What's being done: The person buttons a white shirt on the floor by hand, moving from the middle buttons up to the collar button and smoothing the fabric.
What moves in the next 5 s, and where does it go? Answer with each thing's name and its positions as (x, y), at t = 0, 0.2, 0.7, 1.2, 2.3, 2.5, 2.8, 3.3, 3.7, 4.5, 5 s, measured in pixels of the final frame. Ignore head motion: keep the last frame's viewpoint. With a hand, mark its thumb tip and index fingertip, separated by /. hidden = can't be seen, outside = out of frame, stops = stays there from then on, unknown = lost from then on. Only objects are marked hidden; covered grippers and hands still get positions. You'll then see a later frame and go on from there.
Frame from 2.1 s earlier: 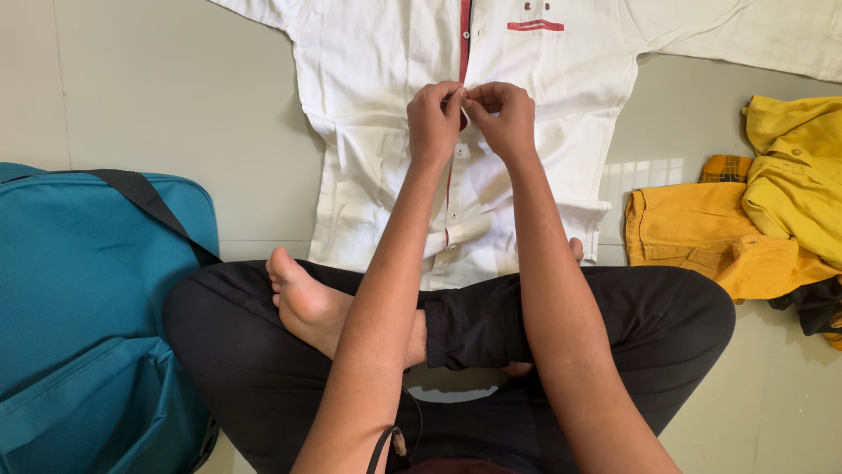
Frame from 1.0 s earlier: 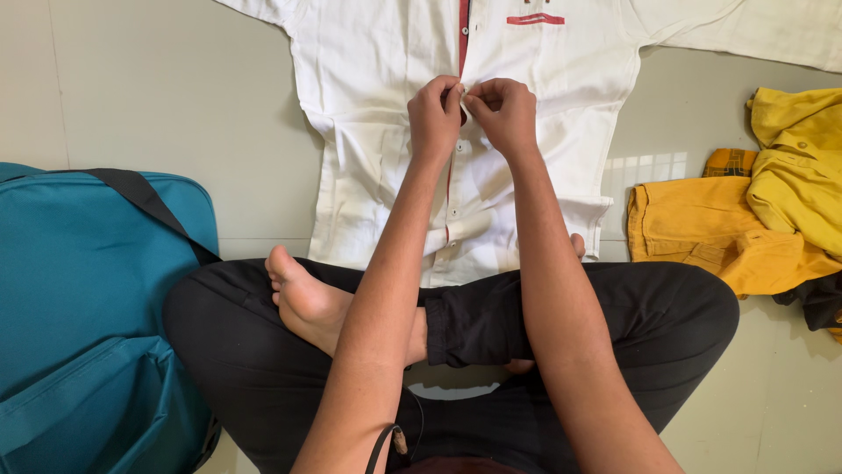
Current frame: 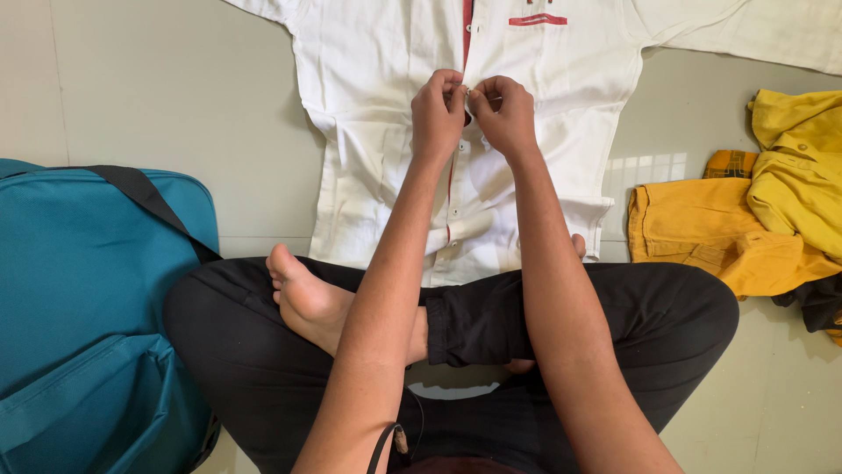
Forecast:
white long-sleeved shirt: (468, 86) (470, 84) (476, 92) (507, 102) (517, 157) (520, 172) (523, 216) (530, 262) (514, 278) (512, 233) (459, 120)
left hand: (460, 88)/(461, 80) (461, 87)/(461, 78) (469, 109)/(465, 101) (361, 221)/(311, 175) (275, 295)/(242, 233) (258, 288)/(246, 248) (283, 350)/(275, 297) (313, 406)/(277, 325) (312, 446)/(291, 370) (267, 362)/(254, 358) outside
right hand: (474, 93)/(476, 98) (479, 91)/(480, 96) (550, 122)/(553, 119) (621, 245)/(643, 225) (747, 309)/(753, 256) (828, 330)/(835, 297) (818, 380)/outside (793, 434)/(785, 386) (745, 427)/(738, 381) (727, 350)/(747, 322) (665, 272)/(658, 250)

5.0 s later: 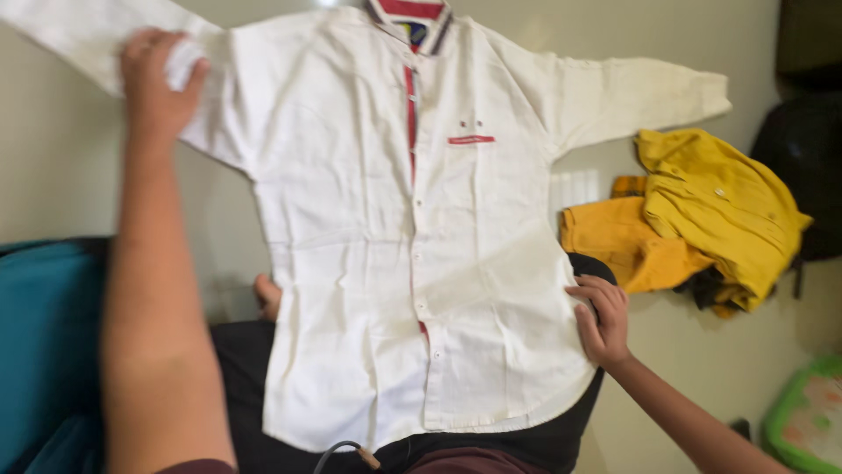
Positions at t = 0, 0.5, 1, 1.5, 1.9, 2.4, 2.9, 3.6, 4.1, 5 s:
white long-sleeved shirt: (420, 205) (434, 208) (443, 223) (427, 212) (422, 213) (435, 216) (440, 220) (453, 250) (436, 232) (436, 223)
left hand: (199, 76)/(182, 50) (178, 101)/(122, 83) (210, 144)/(159, 136) (305, 202)/(270, 161) (304, 207)/(259, 172) (311, 215)/(267, 175) (320, 216)/(275, 177) (323, 214)/(279, 175) (441, 185)/(431, 180) (423, 194)/(437, 172)
right hand: (582, 308)/(575, 292) (595, 315)/(588, 299) (602, 331)/(594, 315) (630, 275)/(615, 269) (621, 190)/(643, 171) (638, 140)/(655, 124) (645, 168)/(664, 159) (509, 174)/(514, 167) (451, 184)/(455, 181) (435, 186)/(444, 179)

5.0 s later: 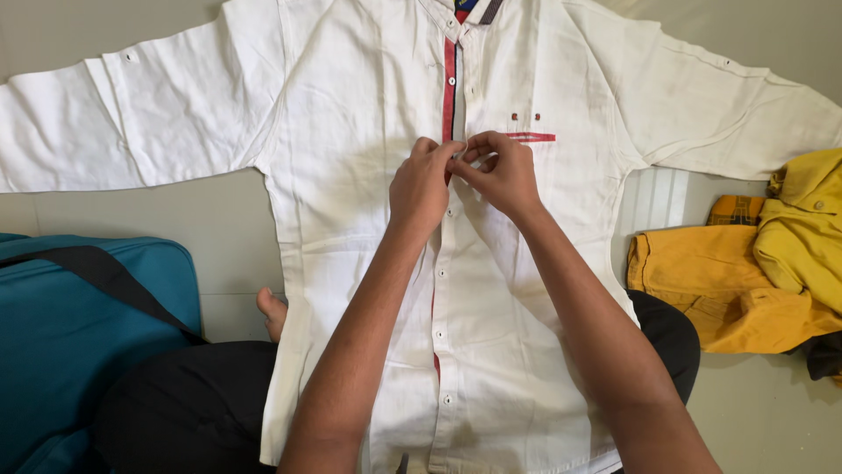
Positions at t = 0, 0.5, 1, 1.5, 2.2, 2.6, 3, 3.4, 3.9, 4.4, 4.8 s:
left hand: (438, 173)/(458, 145) (446, 157)/(449, 142) (444, 154)/(442, 153) (447, 152)/(449, 148) (448, 151)/(450, 147) (449, 150)/(450, 147) (450, 149)/(451, 145) (461, 148)/(458, 151) (449, 145)/(447, 147) stops

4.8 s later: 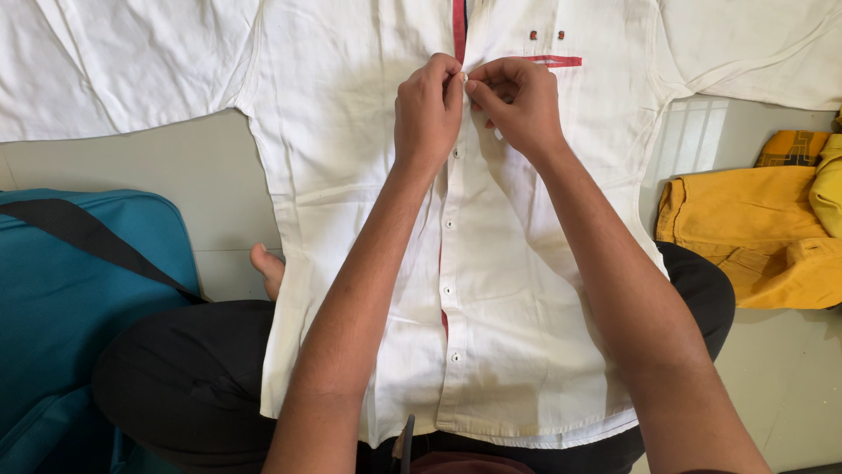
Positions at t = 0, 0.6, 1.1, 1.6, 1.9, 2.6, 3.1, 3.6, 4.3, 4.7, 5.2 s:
white long-sleeved shirt: (457, 157) (457, 156) (456, 155) (455, 155) (457, 154) (458, 149) (458, 149) (475, 139) (482, 199) stops
left hand: (457, 73)/(455, 75) (460, 73)/(458, 75) (459, 74)/(457, 69) (459, 75)/(459, 67) (459, 72)/(461, 60) (460, 68)/(460, 54) (456, 64)/(454, 50) (460, 57)/outside (320, 263)/(288, 256) (303, 325)/(262, 298) (294, 407)/(274, 375)
right hand: (471, 83)/(473, 83) (469, 81)/(474, 84) (469, 78)/(474, 83) (468, 80)/(473, 85) (470, 77)/(475, 82) (471, 73)/(477, 78) (473, 74)/(477, 79) (523, 48)/outside (544, 203)/(561, 174) (514, 220)/(526, 204) (509, 229)/(518, 207)

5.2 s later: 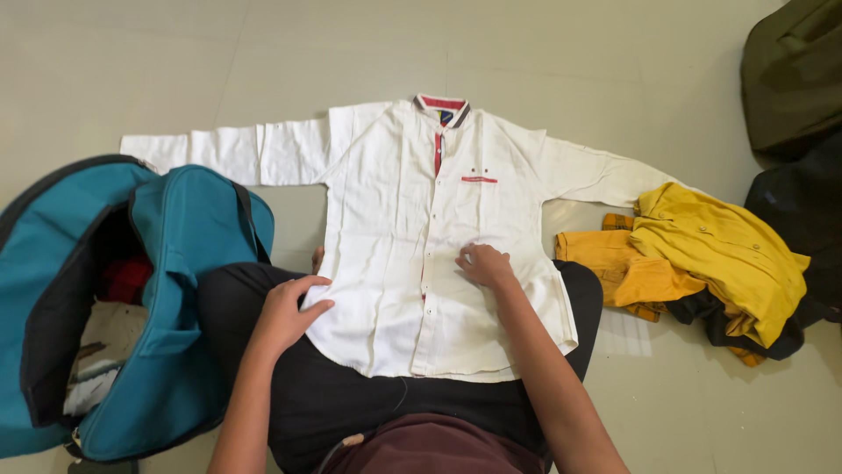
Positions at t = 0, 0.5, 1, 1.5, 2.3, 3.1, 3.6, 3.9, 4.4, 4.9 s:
left hand: (332, 304)/(327, 283) (325, 314)/(319, 294) (332, 308)/(333, 296) (310, 327)/(301, 296) (404, 261)/(389, 241) (449, 217)/(429, 193) (449, 217)/(430, 195) (449, 218)/(429, 196) (448, 221)/(430, 193) (445, 221)/(435, 193)
right hand: (458, 265)/(463, 260) (532, 282)/(545, 266) (548, 307)/(556, 303) (578, 312)/(567, 303) (515, 251)/(528, 239) (445, 146)/(442, 139) (434, 132)/(431, 133) (428, 143)/(424, 145) (437, 173)/(439, 165) (437, 174)/(444, 170)

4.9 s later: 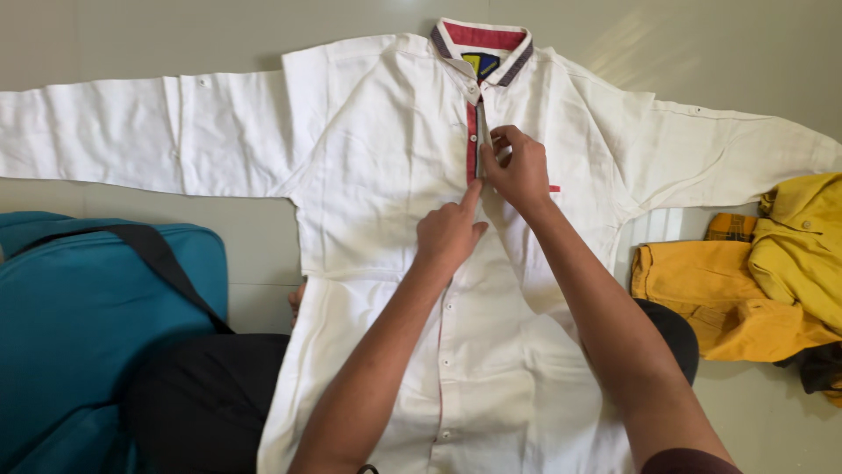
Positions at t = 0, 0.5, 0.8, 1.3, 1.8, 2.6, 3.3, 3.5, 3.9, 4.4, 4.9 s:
left hand: (485, 229)/(474, 178) (480, 209)/(461, 183) (472, 150)/(466, 133) (461, 135)/(458, 135) (449, 126)/(446, 123) (454, 134)/(451, 130) (449, 126)/(446, 128) (448, 125)/(445, 128) (455, 136)/(457, 121) (467, 139)/(464, 138) (467, 137)/(466, 134)

